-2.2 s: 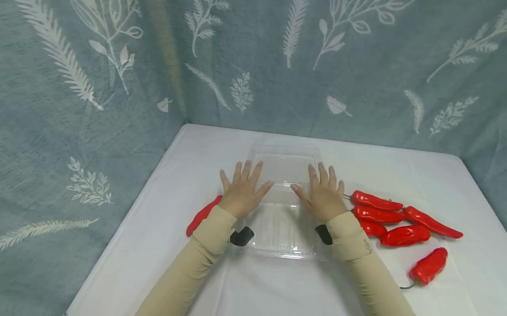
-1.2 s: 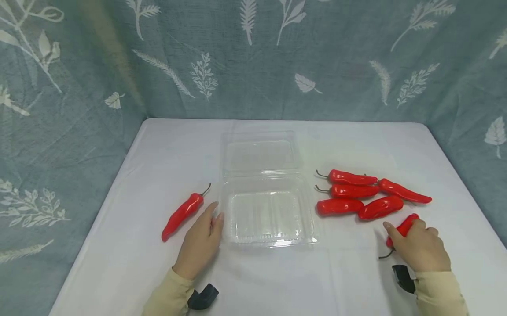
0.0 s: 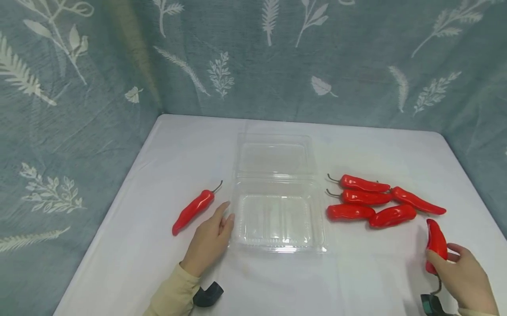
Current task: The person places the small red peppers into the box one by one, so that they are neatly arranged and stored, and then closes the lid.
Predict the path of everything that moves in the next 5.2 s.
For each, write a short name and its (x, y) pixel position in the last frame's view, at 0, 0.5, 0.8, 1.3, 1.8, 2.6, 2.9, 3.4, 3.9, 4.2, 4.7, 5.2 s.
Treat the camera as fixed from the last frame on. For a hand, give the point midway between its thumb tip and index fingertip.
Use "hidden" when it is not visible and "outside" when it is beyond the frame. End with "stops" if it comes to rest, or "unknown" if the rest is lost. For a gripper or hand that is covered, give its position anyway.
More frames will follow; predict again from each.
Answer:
red chili pepper: (436, 246) (389, 205) (338, 190) (287, 194) (271, 198) (265, 202) (265, 202) (269, 202) stops
right hand: (423, 250) (375, 210) (329, 197) (284, 199) (270, 201) (269, 202) (269, 202) (310, 187) (375, 188) (394, 195) (393, 200) (398, 199)

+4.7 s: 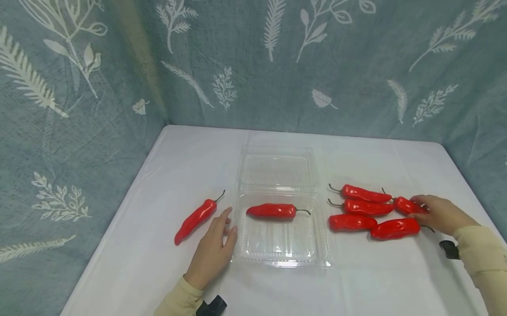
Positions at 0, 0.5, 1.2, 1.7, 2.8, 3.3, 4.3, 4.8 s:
red chili pepper: (413, 207) (418, 205) (362, 201) (321, 206) (269, 232) (269, 230) (273, 225) (275, 225)
right hand: (395, 210) (400, 209) (348, 201) (308, 204) (263, 229) (265, 226) (268, 224) (269, 226)

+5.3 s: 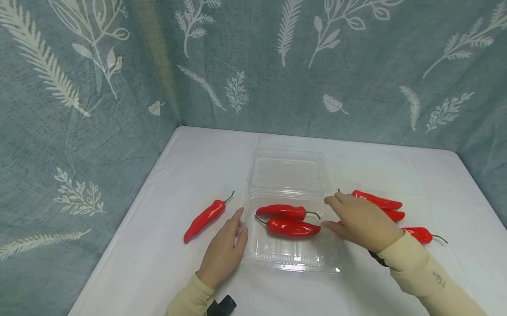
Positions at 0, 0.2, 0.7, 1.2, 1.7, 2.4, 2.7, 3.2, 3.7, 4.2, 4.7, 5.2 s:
red chili pepper: (417, 235) (417, 235) (417, 235) (402, 239) (401, 241) (402, 232) (381, 229) (336, 222) (295, 231) (283, 248) (281, 250) (276, 250)
right hand: (314, 215) (335, 216) (372, 236) (388, 238) (389, 241) (387, 235) (364, 232) (324, 224) (294, 235) (284, 248) (279, 251) (275, 252)

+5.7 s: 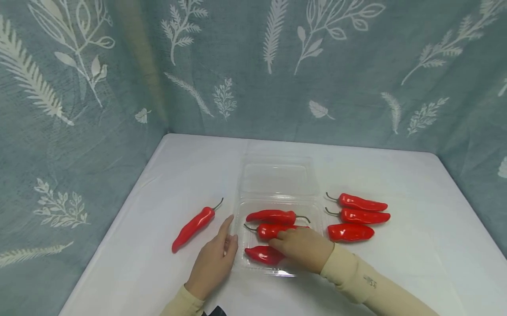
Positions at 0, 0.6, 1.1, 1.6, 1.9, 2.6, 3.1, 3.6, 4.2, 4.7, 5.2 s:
red chili pepper: (362, 203) (362, 203) (362, 203) (352, 203) (352, 200) (353, 192) (334, 190) (310, 199) (281, 235) (270, 252) (269, 257)
right hand: (268, 253) (313, 204) (338, 195) (336, 201) (335, 201) (337, 196) (319, 192) (297, 200) (267, 237) (259, 253) (257, 255)

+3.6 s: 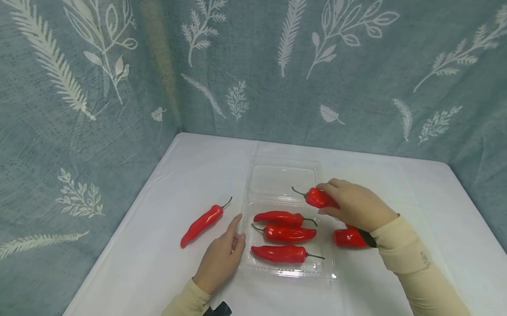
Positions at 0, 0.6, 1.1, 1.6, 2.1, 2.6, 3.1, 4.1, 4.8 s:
red chili pepper: (323, 199) (292, 233) (281, 251) (278, 257) (277, 256) (289, 256) stops
red chili pepper: (371, 219) (371, 219) (371, 219) (371, 219) (371, 219) (371, 219) (371, 219) (363, 217) (360, 207)
right hand: (307, 202) (277, 236) (268, 252) (265, 255) (264, 254) (290, 227) (335, 209) (349, 220) (345, 211)

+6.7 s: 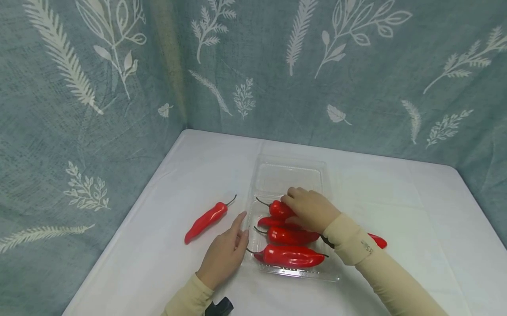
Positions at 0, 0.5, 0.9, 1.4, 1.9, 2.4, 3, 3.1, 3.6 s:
stemless red pepper: (378, 241) (378, 241) (378, 241) (378, 241) (374, 235) (386, 233) (384, 236) (383, 235) (384, 221)
left hand: (239, 222) (239, 222) (235, 218) (213, 206) (211, 212) (230, 214) (242, 221) stops
right hand: (274, 212) (272, 213) (281, 209) (314, 212) (348, 233) (353, 237) (351, 238) (351, 239) (359, 227)

